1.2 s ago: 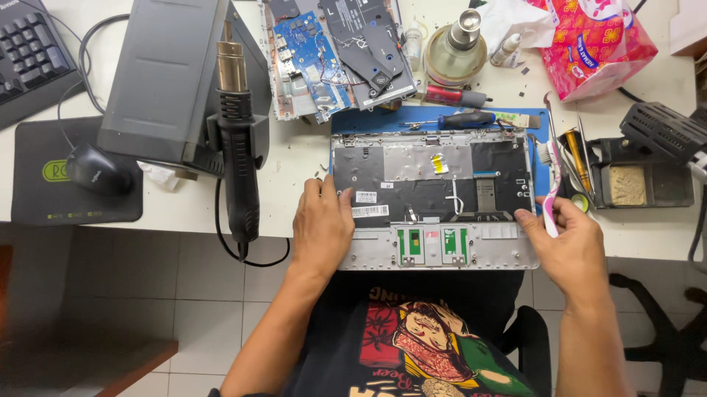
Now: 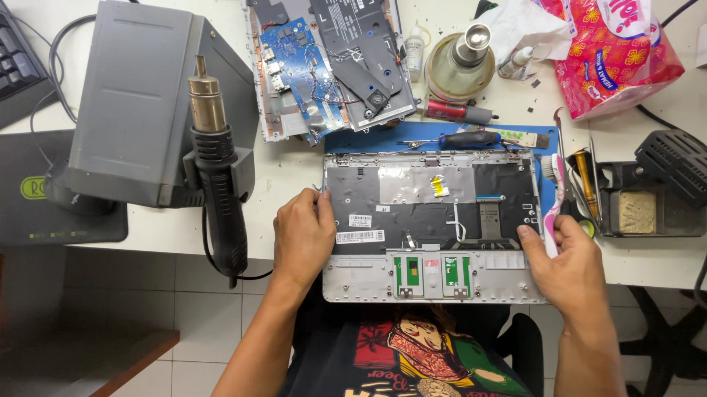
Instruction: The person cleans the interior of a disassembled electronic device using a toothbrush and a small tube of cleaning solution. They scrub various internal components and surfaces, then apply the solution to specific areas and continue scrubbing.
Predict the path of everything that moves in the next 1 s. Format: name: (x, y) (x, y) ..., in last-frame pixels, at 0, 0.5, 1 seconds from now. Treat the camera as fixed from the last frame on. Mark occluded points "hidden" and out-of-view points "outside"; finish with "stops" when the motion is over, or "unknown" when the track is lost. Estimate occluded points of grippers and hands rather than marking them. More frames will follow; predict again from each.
pink and white toothbrush: (556, 204) (547, 204) (535, 207)

